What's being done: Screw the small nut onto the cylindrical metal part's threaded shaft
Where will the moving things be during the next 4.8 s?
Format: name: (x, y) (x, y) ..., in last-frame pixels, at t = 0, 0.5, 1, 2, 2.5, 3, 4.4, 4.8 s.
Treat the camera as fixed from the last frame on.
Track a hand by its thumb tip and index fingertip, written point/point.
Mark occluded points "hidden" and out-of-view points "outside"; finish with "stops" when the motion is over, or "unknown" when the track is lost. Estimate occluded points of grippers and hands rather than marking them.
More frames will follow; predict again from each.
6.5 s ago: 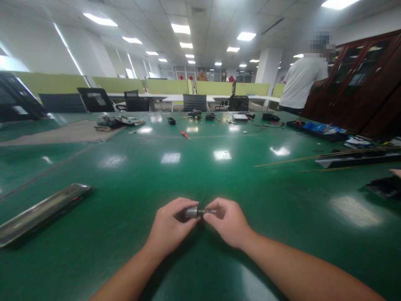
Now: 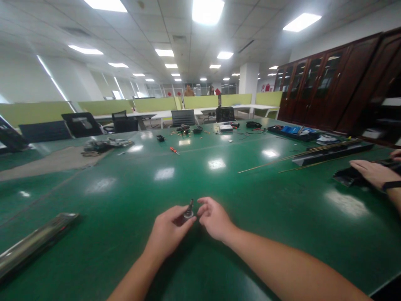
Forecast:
cylindrical metal part with shaft: (189, 212) (187, 223) (184, 220) (184, 222) (184, 221) (183, 221) (182, 219) (182, 218)
left hand: (194, 218)/(194, 211) (192, 226)/(191, 218) (189, 223)/(188, 214) (189, 224)/(189, 216) (190, 225)/(189, 215) (189, 226)/(188, 215) (189, 225)/(186, 212) (188, 224)/(185, 211)
right hand: (201, 220)/(197, 203) (198, 227)/(193, 214) (192, 226)/(191, 220) (192, 223)/(191, 222) (193, 223)/(192, 222) (193, 222)/(192, 221) (194, 219)/(194, 221) (194, 219)/(194, 220)

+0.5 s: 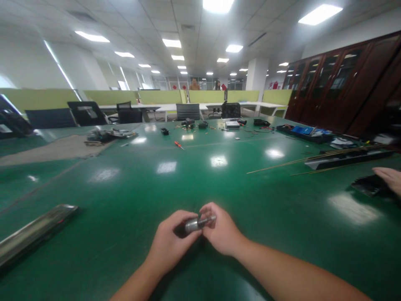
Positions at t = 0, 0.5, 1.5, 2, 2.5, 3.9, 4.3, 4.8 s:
cylindrical metal part with shaft: (192, 225) (190, 222) (190, 223) (189, 223) (189, 223) (188, 220) (188, 219) (187, 217)
left hand: (198, 229)/(198, 220) (195, 225)/(194, 214) (196, 227)/(195, 217) (196, 228)/(195, 217) (195, 228)/(194, 217) (195, 227)/(191, 212) stops
right hand: (204, 230)/(199, 215) (199, 229)/(197, 222) (199, 226)/(197, 224) (200, 226)/(198, 224) (200, 225)/(199, 223) (200, 222)/(200, 223) stops

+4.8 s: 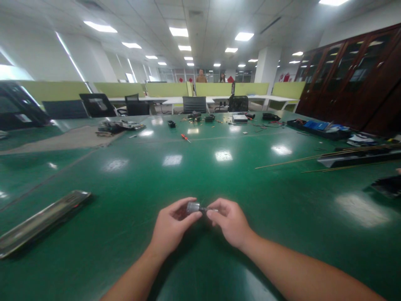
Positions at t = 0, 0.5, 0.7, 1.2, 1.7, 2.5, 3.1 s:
cylindrical metal part with shaft: (194, 207) (193, 207) (193, 206) (192, 206) (191, 205) (188, 204) (187, 202)
left hand: (201, 213)/(196, 201) (200, 212)/(196, 201) (200, 212)/(195, 201) (199, 212)/(194, 201) (199, 211)/(194, 200) (196, 208)/(191, 199) (195, 207)/(190, 198)
right hand: (208, 212)/(208, 214) (208, 212)/(208, 213) (208, 212)/(208, 213) (209, 212)/(209, 212) (209, 212)/(209, 209) (212, 207)/(212, 205) (212, 205)/(212, 205)

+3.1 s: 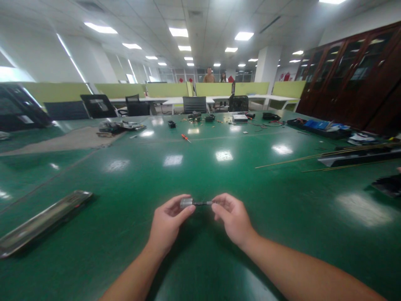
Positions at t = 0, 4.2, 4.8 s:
right hand: (212, 205)/(212, 204) (191, 281)/(185, 267) (191, 284)/(184, 268)

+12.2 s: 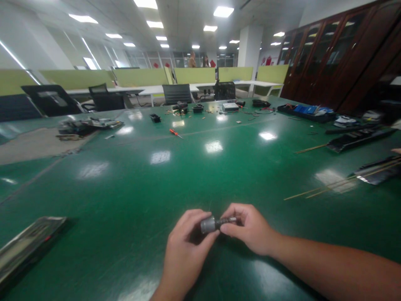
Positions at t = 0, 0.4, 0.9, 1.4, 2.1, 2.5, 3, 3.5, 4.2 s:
cylindrical metal part with shaft: (209, 225) (207, 225) (205, 225) (203, 224) (202, 223) (200, 223) (200, 223) (199, 223) hidden
small metal nut: (231, 220) (229, 220) (229, 219) (228, 218) (228, 218) (228, 216) (228, 217) (227, 217) (233, 208)
left hand: (215, 230)/(211, 218) (213, 230)/(210, 217) (212, 229)/(208, 217) (211, 228)/(207, 215) (209, 227)/(205, 215) (208, 227)/(203, 215) stops
right hand: (220, 230)/(223, 225) (220, 228)/(223, 225) (221, 227)/(223, 224) (221, 226)/(225, 223) (222, 225)/(225, 221) (223, 224)/(225, 220) (222, 223)/(225, 221) (222, 223)/(225, 220) (226, 213)/(228, 211)

